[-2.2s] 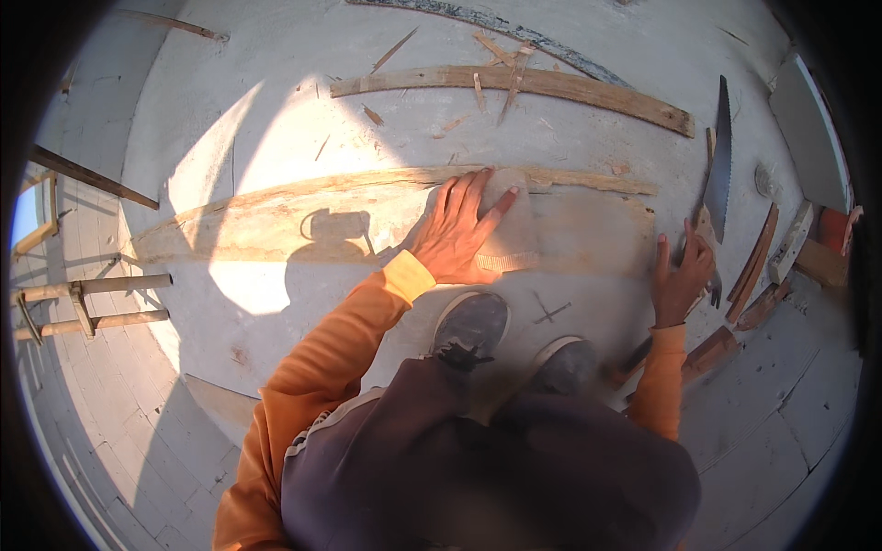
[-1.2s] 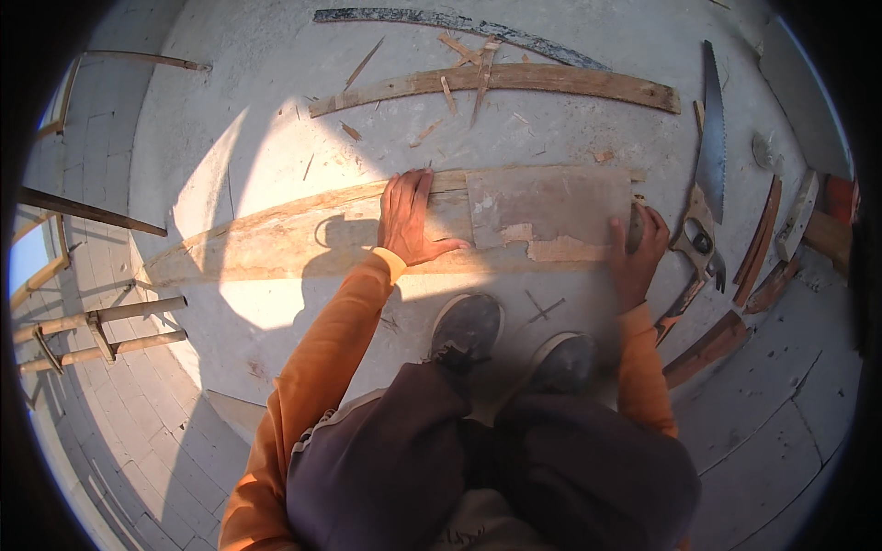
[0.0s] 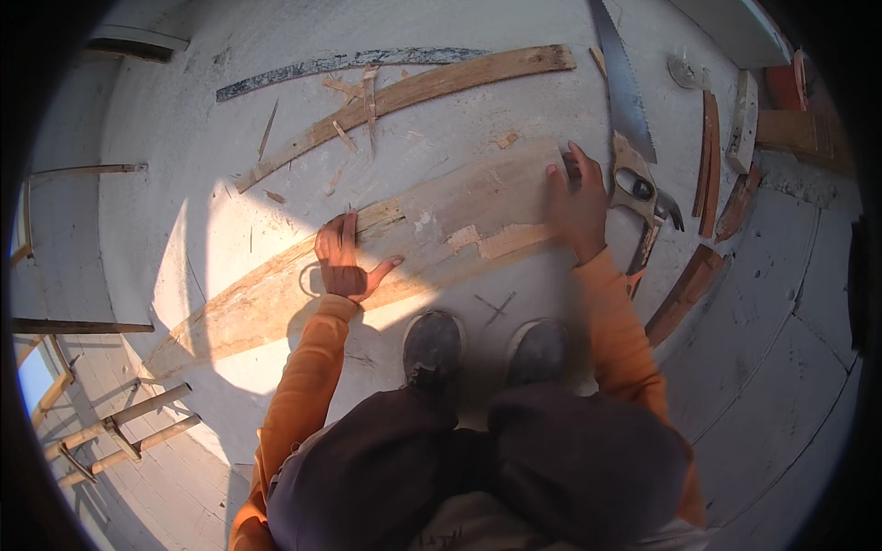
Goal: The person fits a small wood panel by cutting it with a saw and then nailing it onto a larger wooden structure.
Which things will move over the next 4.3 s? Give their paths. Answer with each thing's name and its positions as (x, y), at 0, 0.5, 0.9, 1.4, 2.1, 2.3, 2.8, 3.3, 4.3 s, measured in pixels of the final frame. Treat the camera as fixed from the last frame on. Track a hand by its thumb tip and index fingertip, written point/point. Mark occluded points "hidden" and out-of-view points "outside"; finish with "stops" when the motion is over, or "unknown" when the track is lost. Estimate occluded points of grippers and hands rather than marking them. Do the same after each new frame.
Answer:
small plywood panel: (485, 205) (489, 210) (492, 209) (484, 203) (519, 205) (515, 202) (514, 202) (517, 200) (487, 213)
left hand: (397, 261)/(355, 212) (403, 260)/(355, 214) (402, 258)/(356, 213) (443, 231)/(403, 186) (505, 174)/(498, 149) (501, 174)/(493, 153) (497, 173)/(489, 155) (501, 173)/(503, 149) (532, 175)/(519, 151)
right hand: (552, 168)/(568, 150) (548, 160)/(565, 145) (546, 162)/(563, 146) (542, 166)/(559, 150) (532, 201)/(561, 184) (533, 197)/(561, 183) (535, 196)/(562, 182) (536, 197)/(561, 181) (556, 196)/(569, 182)

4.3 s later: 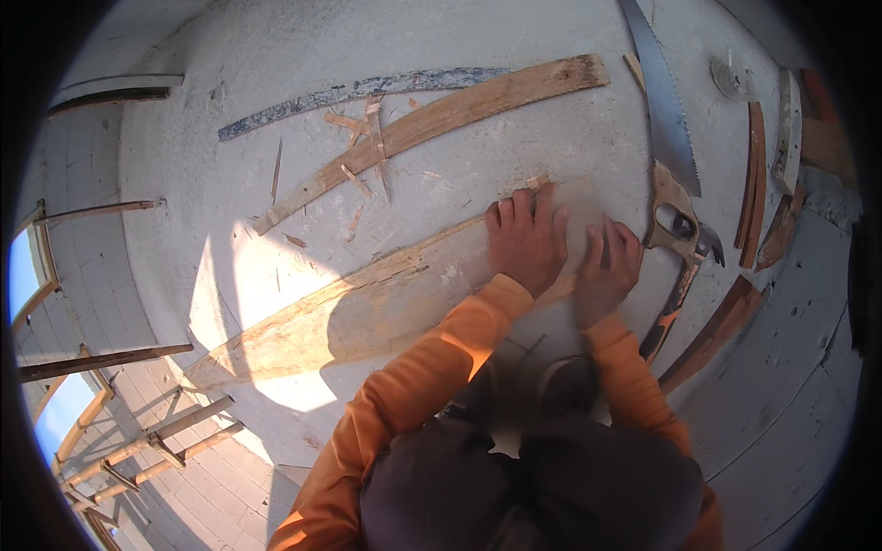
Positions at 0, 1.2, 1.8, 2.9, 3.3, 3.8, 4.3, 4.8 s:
small plywood panel: (517, 255) (547, 251) (551, 254) (554, 247) (555, 246) (547, 247) stops
left hand: (564, 212)/(550, 184) (557, 218)/(531, 188) (552, 222)/(530, 191) (560, 215)/(540, 185) (556, 215)/(540, 184) (548, 211)/(536, 181) stops
right hand: (591, 231)/(605, 216) (726, 123)/(731, 113) (734, 107)/(733, 110) (764, 120)/(768, 120) (609, 262)/(618, 254) (580, 257)/(600, 238) stops

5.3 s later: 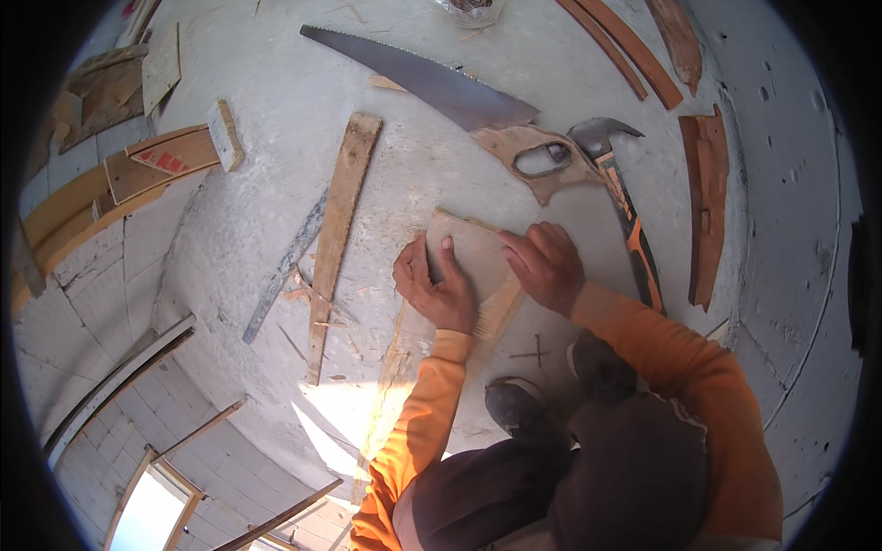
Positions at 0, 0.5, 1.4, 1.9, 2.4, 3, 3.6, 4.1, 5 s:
small plywood panel: (469, 273) (468, 275) (464, 277) (467, 280) (455, 288) (462, 289) (469, 280) stops
claw hammer with orange and black handle: (626, 209) (626, 209) (626, 209) (626, 209) (626, 209) (626, 209) (642, 189) (698, 166) (535, 230)
left hand: (446, 242)/(424, 234) (444, 240)/(425, 231) (453, 238)/(429, 227) (450, 236)/(436, 228) (449, 229)/(440, 222) (451, 230)/(441, 218) (455, 229)/(446, 217) stops
right hand: (507, 254)/(502, 233) (507, 255)/(501, 231) (516, 251)/(511, 228) (528, 216)/(508, 195) (451, 207)/(443, 201) (460, 220)/(445, 221) (637, 203)/(655, 192) (685, 192)/(706, 176) (552, 263)/(539, 224)

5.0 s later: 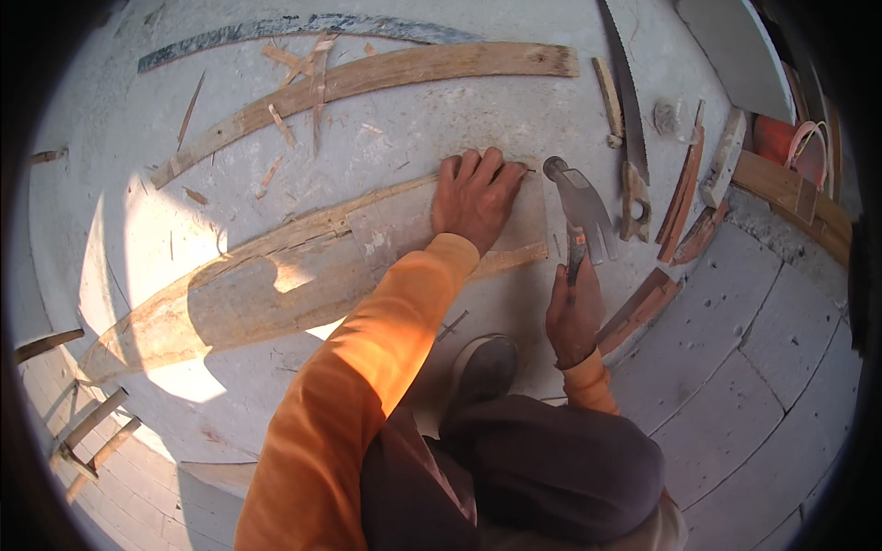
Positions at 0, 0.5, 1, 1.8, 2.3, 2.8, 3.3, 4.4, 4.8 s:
small plywood panel: (464, 226) (463, 225) (462, 224) (461, 221) (482, 221) (483, 223) (487, 221) (461, 224) (460, 227)
claw hammer with orange and black handle: (576, 242) (566, 243) (592, 242) (550, 232) (543, 227) (540, 221) (546, 227) (560, 247) (569, 239)
left hand: (515, 177)/(518, 168) (515, 179)/(518, 170) (523, 178)/(519, 160) (499, 174)/(506, 155) (488, 171)/(492, 151) (480, 172)/(484, 149) (480, 173)/(482, 153) (495, 186)/(502, 156) (503, 185)/(507, 157)
right hand: (558, 271)/(582, 242) (553, 275)/(570, 244) (571, 268)/(598, 241) (510, 258)/(549, 234) (514, 259)/(545, 234) (512, 259)/(541, 236) (523, 258)/(550, 237) (551, 268)/(557, 249) (557, 263)/(563, 247)

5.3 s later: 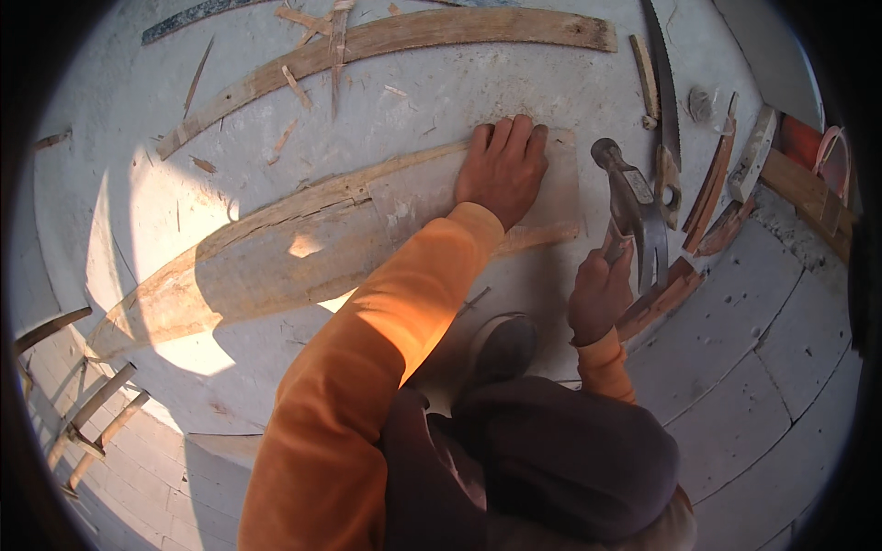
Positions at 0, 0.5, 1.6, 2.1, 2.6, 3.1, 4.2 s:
small plywood panel: (485, 201) (480, 200) (478, 197) (481, 203) (485, 191) (496, 198) (505, 197)
claw hammer with orange and black handle: (620, 234) (604, 225) (588, 207) (592, 212) (598, 228) (607, 242) (612, 258)
left hand: (533, 158)/(537, 131) (531, 157)/(536, 130) (530, 153)/(533, 126) (530, 156)/(535, 128) (527, 157)/(529, 130) (517, 135)/(509, 126) (449, 174)/(443, 144)
right hand: (589, 252)/(602, 233) (584, 245)/(591, 225) (579, 237)/(592, 208) (582, 242)/(595, 215) (587, 249)/(610, 224) (625, 237)/(642, 226) (705, 108)/(700, 104)

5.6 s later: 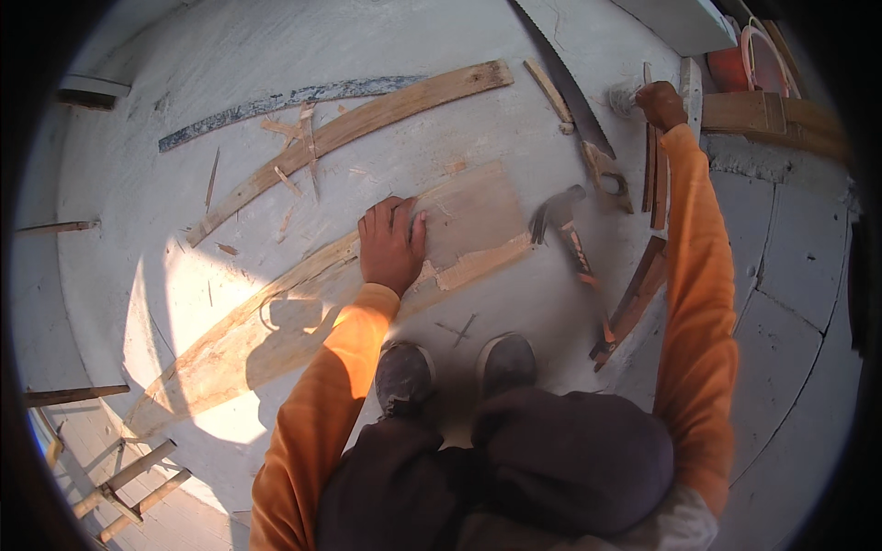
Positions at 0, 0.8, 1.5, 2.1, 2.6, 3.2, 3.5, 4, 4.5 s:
claw hammer with orange and black handle: (579, 262) (579, 262) (579, 262) (584, 261) (554, 267) (560, 291) (570, 279) (563, 269) (560, 268)
small nail: hidden hidden (512, 304) (492, 237) (485, 214) (494, 212) (504, 211) (512, 208) (513, 211)
bunch of small nails: hidden (554, 262) (520, 306) (538, 297) (538, 297) (538, 297) (538, 297) hidden hidden
left hand: (422, 217)/(413, 200) (419, 213)/(413, 196) (510, 314)/(518, 299) (488, 239)/(490, 235) (478, 215)/(481, 212) (490, 216)/(493, 210) (497, 217)/(502, 210) (508, 217)/(509, 208) (509, 223)/(511, 212)
right hand: (640, 96)/(645, 98) (558, 262)/(560, 259) (520, 311)/(513, 306) (568, 271)/(589, 257) (553, 300)/(564, 292) (560, 312)/(561, 303) (571, 301)/(572, 286) (561, 291)/(571, 262) (560, 295)/(572, 264)

